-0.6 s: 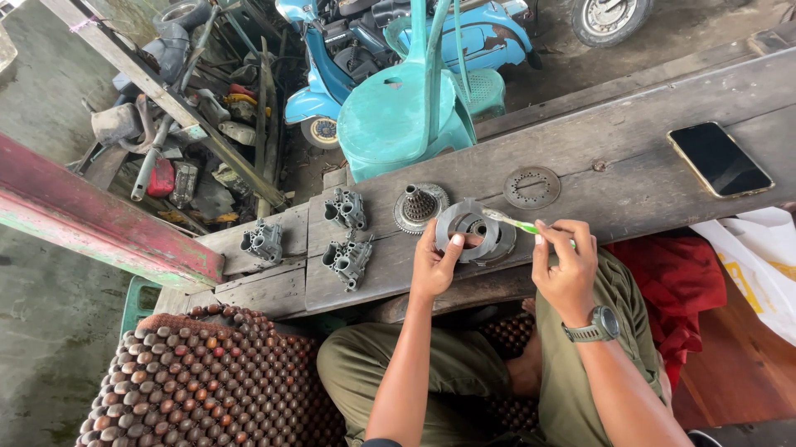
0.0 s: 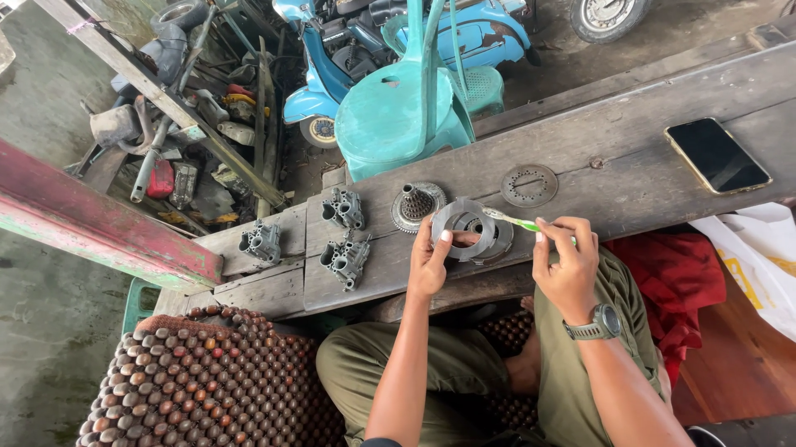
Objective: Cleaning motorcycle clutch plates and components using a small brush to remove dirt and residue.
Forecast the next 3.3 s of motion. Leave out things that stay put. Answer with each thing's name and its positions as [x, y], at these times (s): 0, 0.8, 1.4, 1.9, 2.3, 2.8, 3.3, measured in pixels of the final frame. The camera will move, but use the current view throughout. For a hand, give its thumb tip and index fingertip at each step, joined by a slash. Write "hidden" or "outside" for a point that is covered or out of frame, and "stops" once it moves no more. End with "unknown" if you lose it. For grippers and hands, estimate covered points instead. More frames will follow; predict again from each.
green and white toothbrush: [525, 223] [519, 231] [519, 230] [506, 231] [498, 232] [514, 229] [506, 243]
right hand: [543, 231]/[535, 225] [533, 236]/[529, 228] [532, 235]/[529, 228] [521, 238]/[517, 228] [513, 239]/[511, 229] [528, 235]/[524, 225] [500, 240]/[499, 216]

